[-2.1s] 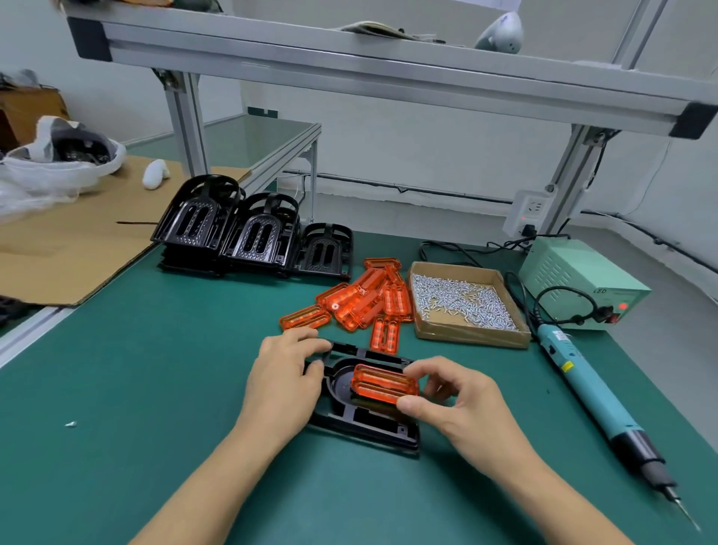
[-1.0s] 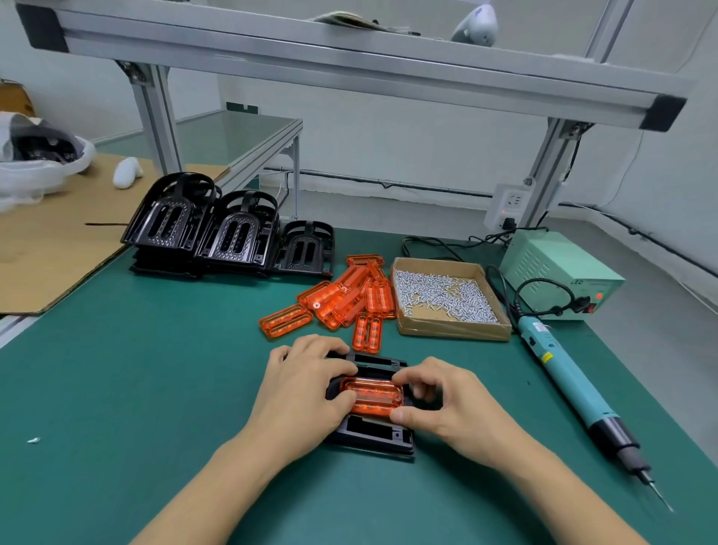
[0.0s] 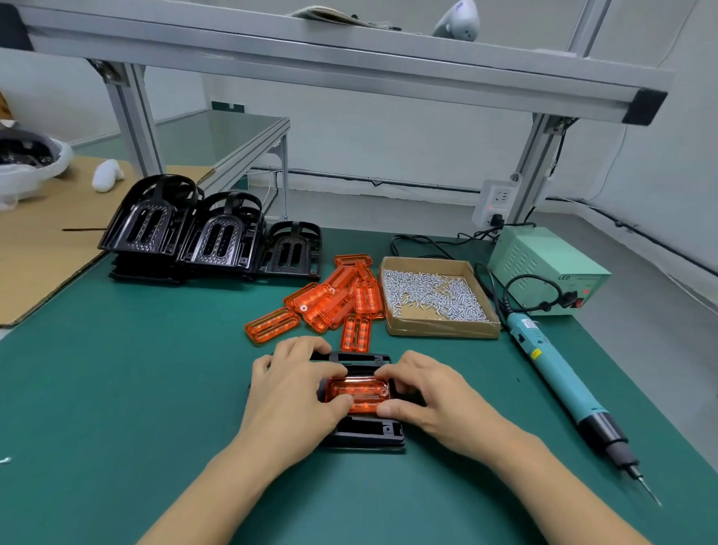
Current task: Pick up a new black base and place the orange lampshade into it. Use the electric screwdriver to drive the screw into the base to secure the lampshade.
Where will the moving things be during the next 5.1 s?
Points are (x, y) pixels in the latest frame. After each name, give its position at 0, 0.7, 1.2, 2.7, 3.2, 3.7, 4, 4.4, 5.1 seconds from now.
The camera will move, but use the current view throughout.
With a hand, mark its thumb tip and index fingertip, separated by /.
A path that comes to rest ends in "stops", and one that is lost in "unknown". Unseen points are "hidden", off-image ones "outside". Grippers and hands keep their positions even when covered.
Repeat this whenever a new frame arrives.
teal electric screwdriver: (567, 384) (567, 384) (567, 384) (645, 317) (636, 273) (619, 273) (607, 275) (600, 271) (622, 264)
left hand: (356, 385)/(354, 359) (353, 384)/(348, 352) (351, 380)/(349, 348) (450, 325)/(453, 322) (461, 316)/(461, 325) (462, 317)/(463, 314) (450, 311)/(452, 312) (449, 314)/(451, 316) (453, 296)/(459, 286)
right hand: (371, 402)/(367, 372) (373, 394)/(369, 363) (376, 398)/(363, 355) (586, 334)/(593, 301) (575, 264)/(602, 248) (557, 264)/(585, 262) (545, 264)/(574, 262) (537, 264)/(563, 259) (563, 245)/(584, 248)

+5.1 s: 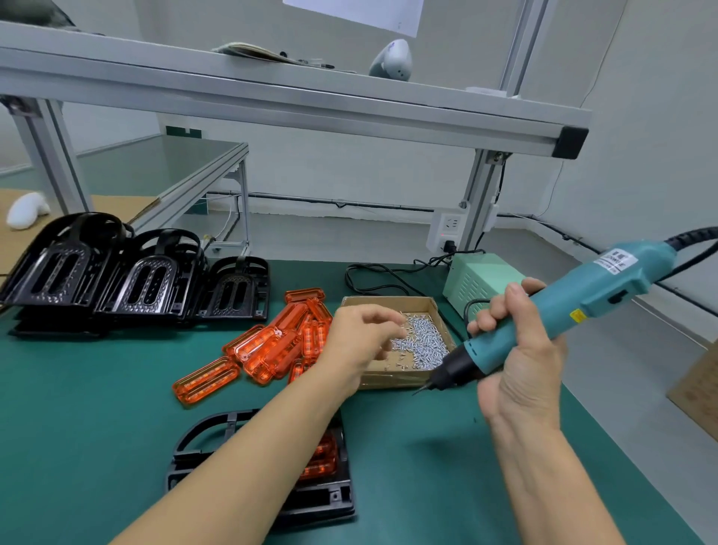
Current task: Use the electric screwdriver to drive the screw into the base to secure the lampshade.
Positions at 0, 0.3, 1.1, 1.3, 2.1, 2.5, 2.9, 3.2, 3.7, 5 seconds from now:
orange lampshade: (317, 457) (317, 457) hidden hidden (303, 456) (318, 450) stops
teal electric screwdriver: (555, 312) (550, 312) (516, 342) (511, 345) (470, 332) (396, 337) (366, 333) (299, 331) (352, 334) (491, 316)
small silver screw: hidden hidden (334, 413) (335, 412) (336, 440) (323, 458) (315, 461) hidden hidden hidden
left hand: (403, 336)/(408, 326) (355, 383)/(363, 372) (340, 438)/(350, 411) (339, 437)/(349, 413) (309, 486)/(314, 414) (320, 504)/(337, 448) (317, 500)/(337, 446) (319, 501)/(339, 444) (324, 494)/(336, 445) (339, 459)/(345, 438)
right hand: (503, 285)/(522, 288) (504, 274)/(523, 271) (487, 275)/(507, 281) (480, 284)/(498, 278) (421, 311)/(437, 297) (354, 330)/(370, 312) (328, 328)/(339, 313) (267, 347)/(274, 324) (318, 336)/(333, 314) (434, 300)/(455, 284)

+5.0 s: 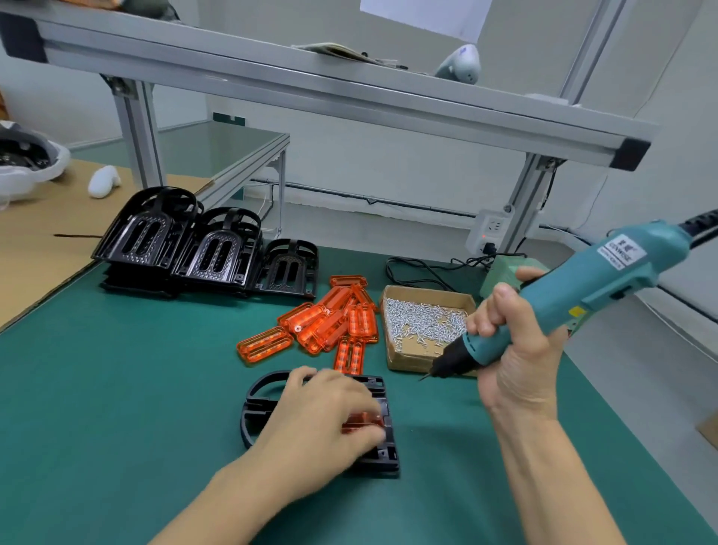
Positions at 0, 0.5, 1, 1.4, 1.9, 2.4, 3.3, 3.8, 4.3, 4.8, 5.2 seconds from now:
teal electric screwdriver: (561, 298) (610, 319) (617, 327) (614, 327) (616, 327) (625, 329) (586, 309) (575, 305) (548, 304) (440, 296) (396, 288)
small silver screw: hidden hidden hidden hidden hidden hidden (391, 375) (387, 376) (369, 376) (327, 410) (318, 412)
left hand: (390, 422)/(392, 406) (407, 328)/(411, 331) (391, 326)/(400, 330) (400, 328)/(400, 331) (400, 329)/(398, 331) (428, 327)/(432, 335) (390, 385)/(397, 372) (388, 385)/(392, 373) (365, 380)/(364, 343) (325, 420)/(322, 372) (324, 418)/(322, 366)
right hand: (491, 288)/(514, 275) (535, 302)/(563, 293) (543, 311)/(569, 303) (541, 310)/(569, 302) (542, 311)/(570, 304) (550, 312)/(577, 305) (523, 278)/(546, 271) (505, 281)/(527, 272) (487, 281)/(507, 273) (377, 295)/(396, 282) (337, 299)/(351, 283)

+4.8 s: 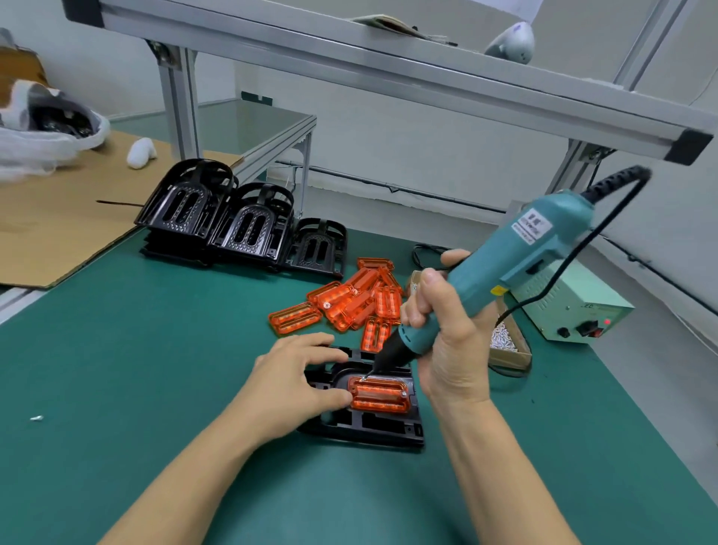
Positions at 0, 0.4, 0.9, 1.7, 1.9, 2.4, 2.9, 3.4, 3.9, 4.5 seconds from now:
teal electric screwdriver: (485, 278) (434, 267) (401, 261) (392, 272) (397, 273) (467, 219) (608, 364) (595, 403) (591, 419) (593, 425)
left hand: (355, 393)/(353, 348) (354, 391)/(352, 342) (353, 391)/(352, 342) (354, 389)/(351, 346) (351, 385)/(351, 345) (342, 375)/(358, 343) (338, 376)/(355, 347) (337, 376)/(355, 350) (337, 377)/(354, 348) (339, 368)/(350, 336)
right hand: (419, 273)/(440, 261) (378, 274)/(394, 259) (354, 275)/(364, 259) (340, 298)/(355, 289) (345, 291)/(357, 265) (400, 242)/(416, 221) (574, 348)/(596, 351) (557, 380)/(597, 387) (546, 382)/(594, 409) (553, 385)/(590, 398)

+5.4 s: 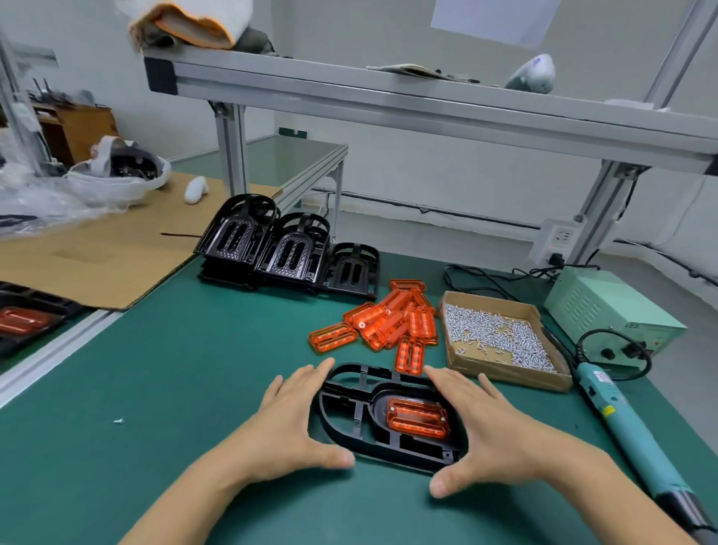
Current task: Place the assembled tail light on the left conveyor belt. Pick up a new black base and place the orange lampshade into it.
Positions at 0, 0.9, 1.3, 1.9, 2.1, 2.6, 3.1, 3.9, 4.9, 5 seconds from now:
black plastic base: (390, 417) (236, 341) (75, 356) outside outside outside outside outside hidden hidden
orange lampshade: (417, 418) (234, 342) (38, 364) outside outside outside outside hidden hidden hidden
left hand: (357, 451)/(335, 345) (160, 357)/(121, 306) (9, 351)/outside outside outside outside outside (261, 293)/(256, 259) (311, 282)/(321, 255) (311, 284)/(321, 256)
right hand: (426, 494)/(420, 357) (206, 396)/(253, 287) outside/(79, 313) outside outside outside outside (284, 296)/(297, 265) (367, 283)/(361, 279) (368, 283)/(361, 279)

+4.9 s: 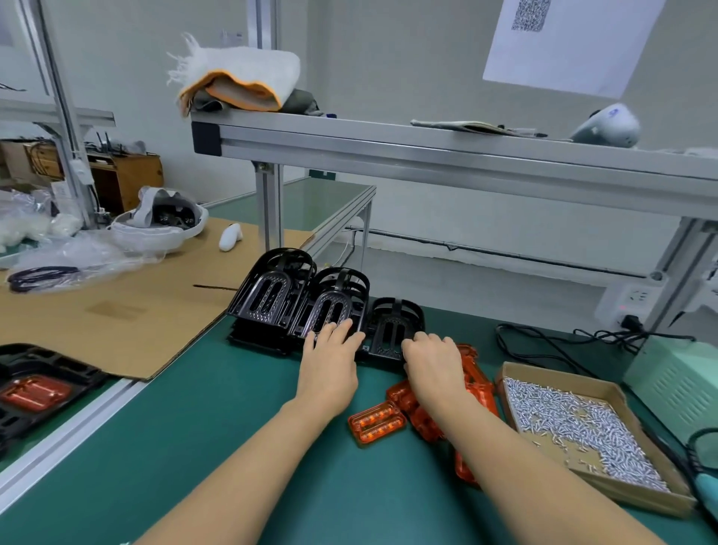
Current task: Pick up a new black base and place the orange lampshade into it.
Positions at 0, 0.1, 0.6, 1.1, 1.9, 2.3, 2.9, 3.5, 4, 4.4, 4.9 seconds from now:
black plastic base: (394, 328) (395, 329) (433, 302) (421, 451) (424, 540) outside outside outside outside (427, 543) (432, 544)
orange lampshade: (466, 469) (466, 469) (466, 469) (471, 463) (479, 453) (497, 472) (491, 513) outside outside stops
left hand: (350, 351)/(361, 319) (350, 352)/(361, 320) (382, 348)/(363, 304) (392, 413)/(384, 385) (396, 469)/(384, 434) (436, 474)/(441, 423) (432, 502)/(437, 440) (384, 491)/(390, 444) (385, 495)/(384, 445) (387, 498)/(384, 447) (425, 505)/(434, 467)
right hand: (413, 351)/(406, 346) (414, 352)/(405, 346) (461, 332)/(462, 338) (507, 509)/(502, 519) (455, 459)/(495, 468) (486, 502)/(490, 444) (489, 539)/(495, 483) outside/(461, 496) outside/(470, 501) outside/(472, 502) (486, 540)/(465, 503)

